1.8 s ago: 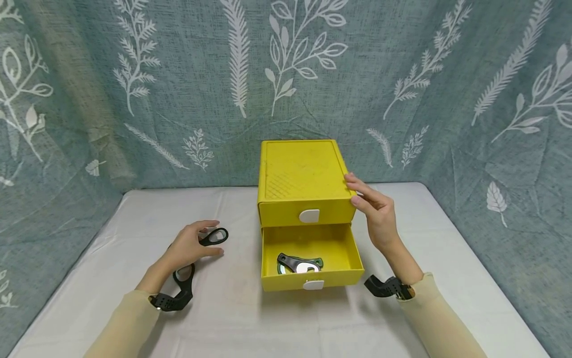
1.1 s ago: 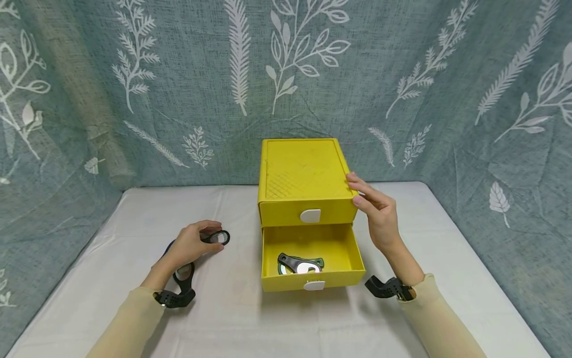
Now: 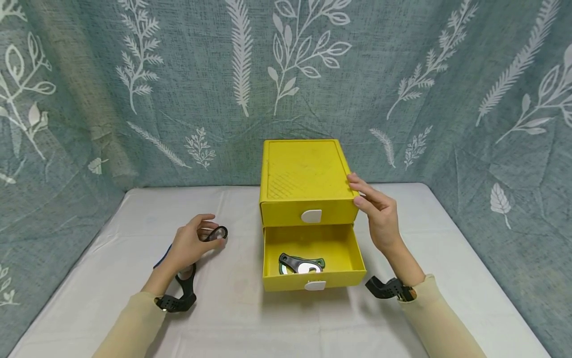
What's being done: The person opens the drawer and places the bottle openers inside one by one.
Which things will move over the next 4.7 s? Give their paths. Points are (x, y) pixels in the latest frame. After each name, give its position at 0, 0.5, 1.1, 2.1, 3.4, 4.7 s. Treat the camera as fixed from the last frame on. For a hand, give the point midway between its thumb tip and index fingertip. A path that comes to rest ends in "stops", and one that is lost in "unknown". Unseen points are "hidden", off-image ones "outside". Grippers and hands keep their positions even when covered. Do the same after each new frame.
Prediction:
black bottle opener: (214, 236) (216, 227) (231, 226) (271, 240) (301, 256) (297, 252)
left hand: (212, 227) (211, 217) (229, 222) (272, 236) (299, 239) (315, 280)

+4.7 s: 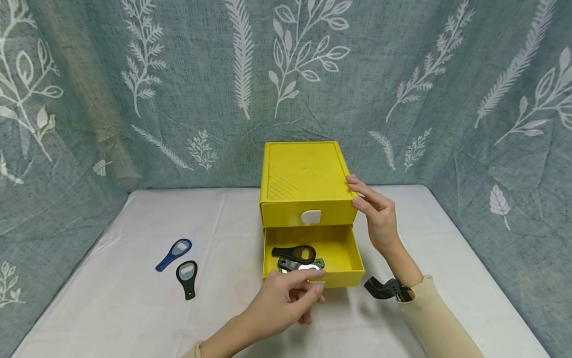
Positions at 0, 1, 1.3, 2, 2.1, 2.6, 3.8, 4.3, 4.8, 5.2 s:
yellow drawer with white handle: (313, 264) (313, 262) (313, 262) (311, 257) (311, 257) (311, 252) (307, 246) (307, 239) stops
left hand: (314, 280) (309, 284) (307, 283) (305, 276) (305, 276) (304, 266) (298, 251) (297, 241) (294, 238) (280, 244)

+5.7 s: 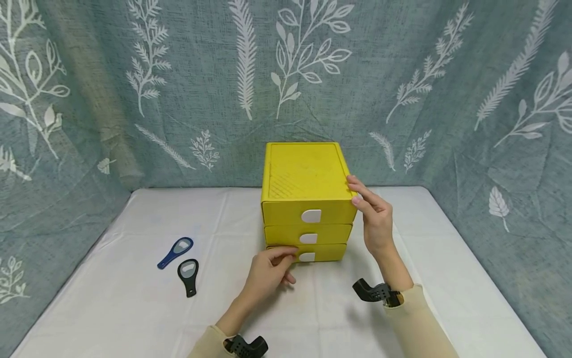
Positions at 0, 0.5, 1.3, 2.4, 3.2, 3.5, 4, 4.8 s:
yellow drawer with white handle: (307, 254) (308, 254) (309, 252) (308, 253) (308, 259) (309, 261) (310, 263) (310, 270)
left hand: (285, 251) (294, 256) (296, 253) (295, 254) (296, 265) (296, 271) (297, 277) (297, 288)

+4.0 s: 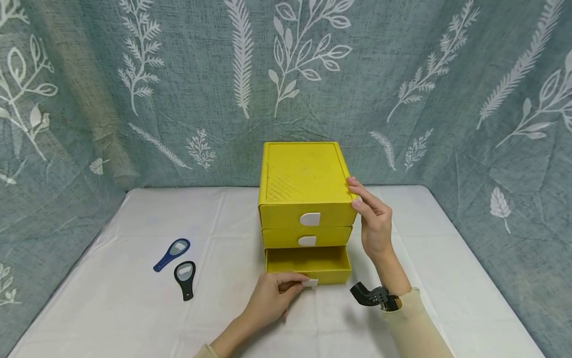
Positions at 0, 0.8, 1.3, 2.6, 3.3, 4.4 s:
left hand: (295, 281) (295, 292) (295, 297) (183, 262) (183, 270) (184, 271)

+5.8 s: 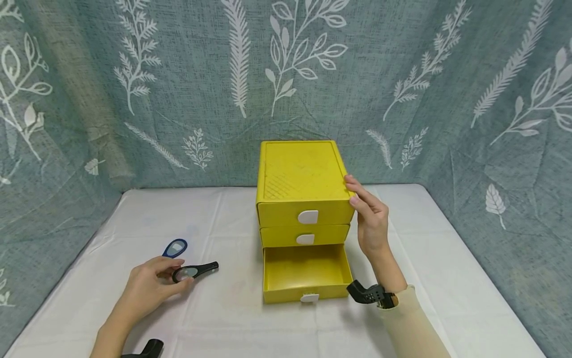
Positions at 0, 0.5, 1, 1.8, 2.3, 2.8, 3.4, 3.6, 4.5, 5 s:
black bottle opener: (194, 272) (216, 258) (268, 265) (293, 285) stops
left hand: (182, 270) (203, 259) (252, 263) (278, 264) (242, 255) (201, 256) (169, 246) (168, 245) (173, 246) (178, 247)

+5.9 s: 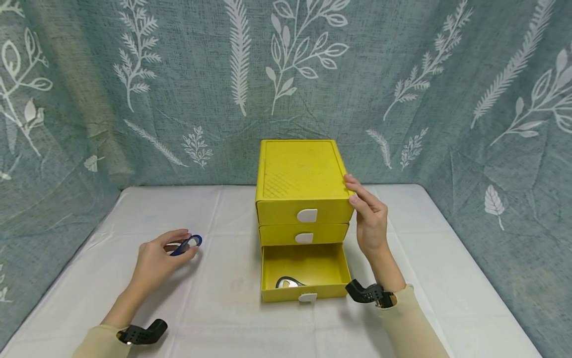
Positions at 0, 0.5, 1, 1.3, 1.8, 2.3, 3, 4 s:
blue bottle opener: (186, 246) (215, 251) (245, 258) (265, 258) (288, 264) (295, 265) (300, 279) (300, 279)
left hand: (186, 238) (216, 244) (246, 252) (266, 253) (287, 260) (294, 261) (298, 270) (301, 300)

